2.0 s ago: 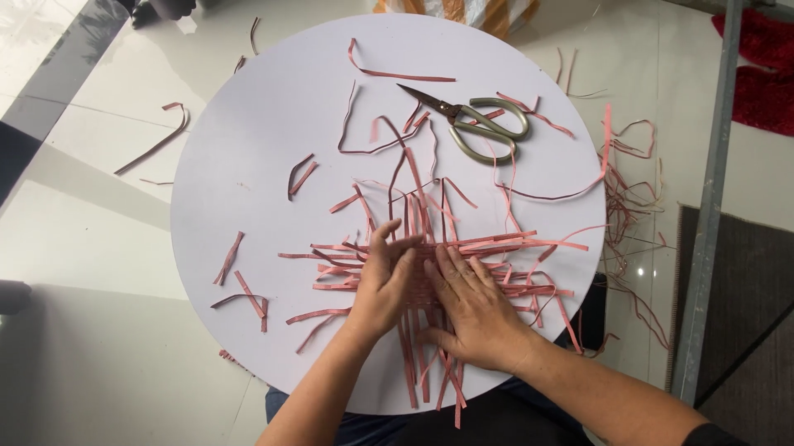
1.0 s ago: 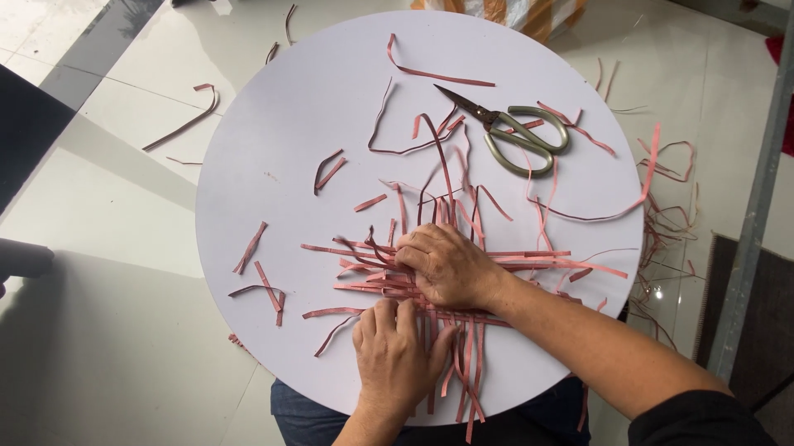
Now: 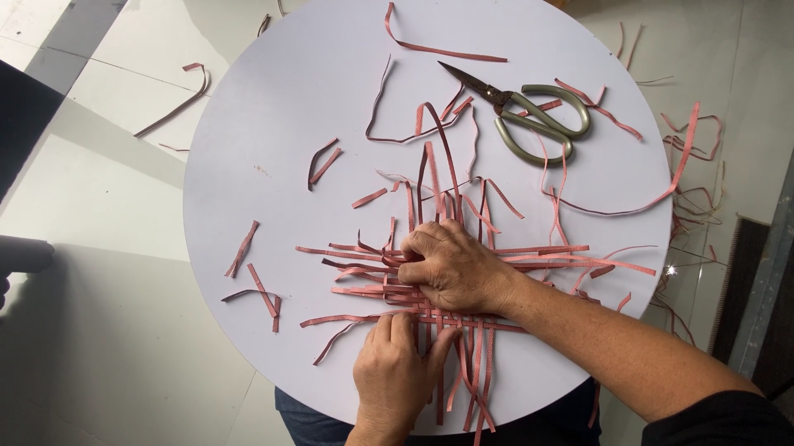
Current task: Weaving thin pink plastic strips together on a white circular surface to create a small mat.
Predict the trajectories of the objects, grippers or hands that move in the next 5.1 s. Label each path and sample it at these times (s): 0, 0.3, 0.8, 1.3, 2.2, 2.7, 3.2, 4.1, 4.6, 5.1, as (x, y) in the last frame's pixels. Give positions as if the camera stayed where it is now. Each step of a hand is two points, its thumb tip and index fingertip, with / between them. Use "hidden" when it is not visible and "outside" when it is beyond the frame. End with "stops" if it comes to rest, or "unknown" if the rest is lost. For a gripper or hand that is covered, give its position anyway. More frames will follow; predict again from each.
woven pink strip mat: (442, 289) (442, 288) (444, 289) (444, 287) (450, 287) (457, 284) (464, 289) (463, 294) stops
left hand: (454, 326)/(410, 325) (452, 321)/(410, 330) (454, 323)/(413, 333) (452, 324)/(414, 337) (455, 322)/(420, 334) (452, 320)/(423, 336) (429, 325)/(423, 322) (456, 324)/(448, 272) (456, 324)/(440, 274) (463, 301)/(455, 261)
right hand: (421, 274)/(408, 281) (429, 276)/(414, 279) (431, 267)/(414, 262) (429, 262)/(415, 265) (437, 261)/(423, 264) (439, 262)/(420, 261) (452, 244)/(432, 245) (468, 370)/(471, 285) (470, 370)/(474, 283) (493, 291)/(479, 255)

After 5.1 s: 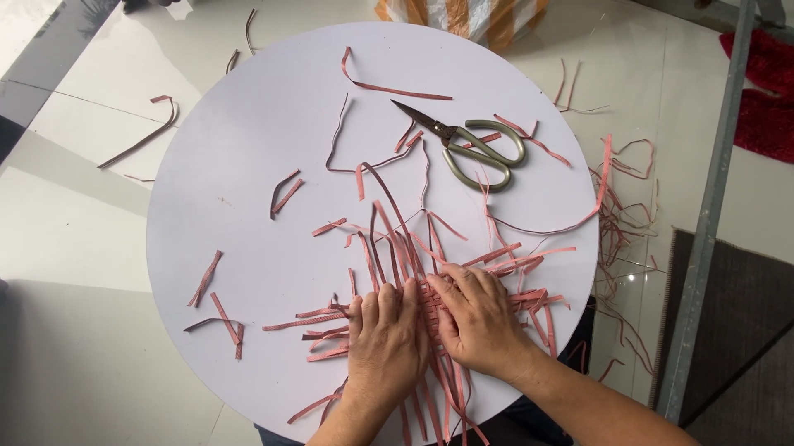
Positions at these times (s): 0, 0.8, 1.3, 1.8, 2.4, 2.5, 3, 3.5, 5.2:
woven pink strip mat: (419, 315) (440, 319) (441, 312) (422, 315) stops
long pink plastic strip: (583, 223) (583, 223) (592, 217) (773, 310) (618, 282) (605, 297) (587, 326) (618, 334) (661, 345)
left hand: (416, 319)/(408, 282) (426, 320)/(420, 285) (424, 323)/(412, 287) (445, 338)/(448, 314) (406, 361)/(424, 351) (421, 368)/(429, 361) (428, 379)/(436, 364) (362, 363)/(376, 355) outside/(483, 440)
right hand: (444, 308)/(430, 276) (460, 305)/(449, 288) (522, 231)/(521, 231) (784, 332)/outside (642, 267)/(649, 265) (617, 284)/(627, 281) (595, 327)/(609, 321) (664, 325)/(682, 315) (587, 364)/(577, 354)

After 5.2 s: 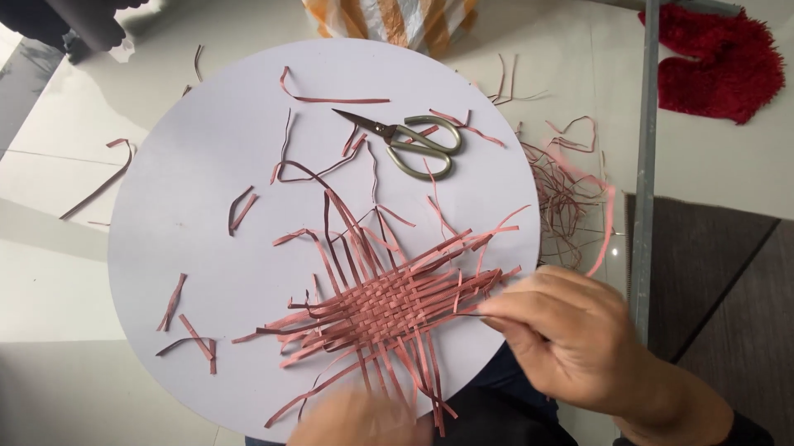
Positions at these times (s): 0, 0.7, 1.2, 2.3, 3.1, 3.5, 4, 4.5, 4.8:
long pink plastic strip: (558, 291) (507, 224) (487, 214) (448, 224) (432, 232) (426, 230) (423, 225) (421, 236) (420, 236)
left hand: (425, 435)/(432, 413) (391, 301)/(398, 262) (392, 301)/(397, 264) (396, 304)/(398, 268) (404, 294)/(386, 267) (376, 284)/(376, 264) (391, 289)/(378, 267) (380, 282)/(376, 271) (386, 284)/(376, 269)
right hand: (493, 318)/(485, 311) (441, 238)/(453, 248) (449, 229)/(453, 242) (413, 236)/(407, 242) (410, 239)/(404, 250) (414, 236)/(407, 241) (405, 240)/(403, 244) (390, 248)/(397, 254) (388, 255)/(391, 258)

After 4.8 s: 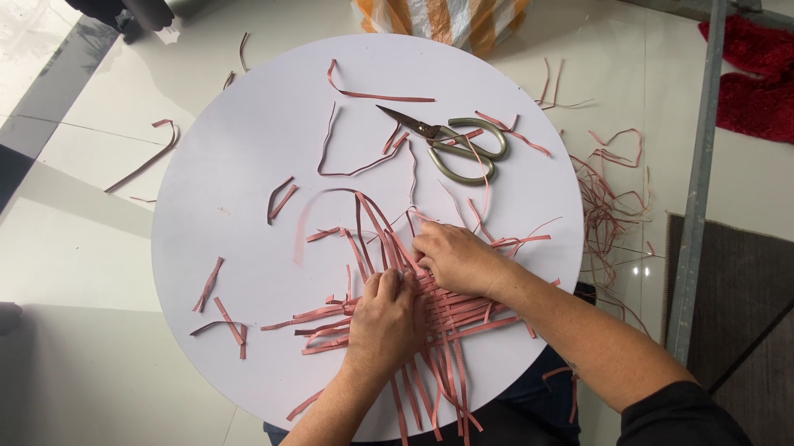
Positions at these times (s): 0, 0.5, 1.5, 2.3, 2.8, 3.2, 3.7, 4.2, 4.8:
long pink plastic strip: (457, 245) (460, 244) (449, 245) (451, 255) (462, 249) (453, 254) (447, 258) (440, 256) (440, 254)
left hand: (420, 292)/(411, 275) (434, 298)/(412, 276) (392, 279)/(393, 283) (395, 278)/(395, 270) (391, 280)/(396, 280) (397, 281)/(398, 280) (397, 283)/(399, 275) (377, 293)/(378, 255) (374, 256)/(385, 252)
right hand: (422, 261)/(425, 265) (427, 261)/(427, 264) (445, 252)/(447, 248) (440, 261)/(445, 265) (470, 245)/(473, 247) (458, 250)/(455, 254) (419, 282)/(417, 287) (400, 276)/(395, 273) (402, 278)/(404, 277)

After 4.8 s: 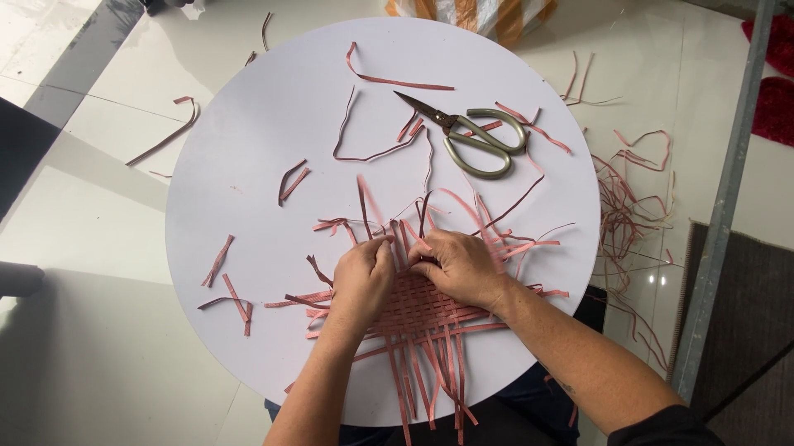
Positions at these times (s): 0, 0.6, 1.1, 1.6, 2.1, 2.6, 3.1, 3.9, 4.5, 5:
long pink plastic strip: (452, 245) (450, 245) (448, 249) (446, 248) (447, 250) (443, 250) (437, 249) (436, 248) (433, 249) (427, 252)
left hand: (384, 242)/(396, 240) (398, 229)/(401, 234) (397, 263)/(385, 271) (387, 273)/(377, 286) (375, 276)/(381, 263) (380, 269)/(374, 271) (371, 266)/(367, 269) (361, 280)/(366, 278) (365, 270)/(365, 270) (356, 270)/(357, 271)
right hand: (411, 267)/(413, 266) (414, 267)/(417, 263) (411, 260)/(413, 259) (410, 258)/(416, 259) (412, 259)/(415, 261) (403, 283)/(410, 256) (393, 265)/(391, 255) (393, 256)/(397, 261) (389, 264)/(391, 261) (408, 312)/(423, 246)

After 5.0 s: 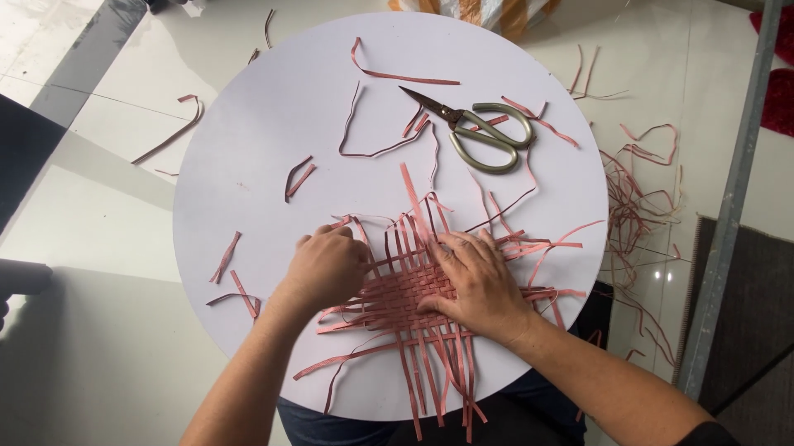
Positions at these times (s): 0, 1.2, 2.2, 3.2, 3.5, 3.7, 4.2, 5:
long pink plastic strip: (434, 248) (411, 257) (416, 252) (417, 263) (417, 266) (424, 267) (434, 260) (432, 266)
left hand: (364, 266)/(364, 267) (317, 274)/(318, 273) (409, 285)/(403, 244) (402, 284)/(414, 279) (405, 282)/(416, 276) (403, 281)/(414, 271) (447, 282)/(416, 267) (459, 317)/(430, 264)
right hand: (416, 307)/(430, 241) (416, 306)/(430, 247) (429, 299)/(434, 241) (421, 300)/(433, 263) (423, 303)/(434, 265) (432, 305)/(435, 260) (465, 256)/(483, 266) (465, 298)/(473, 277)

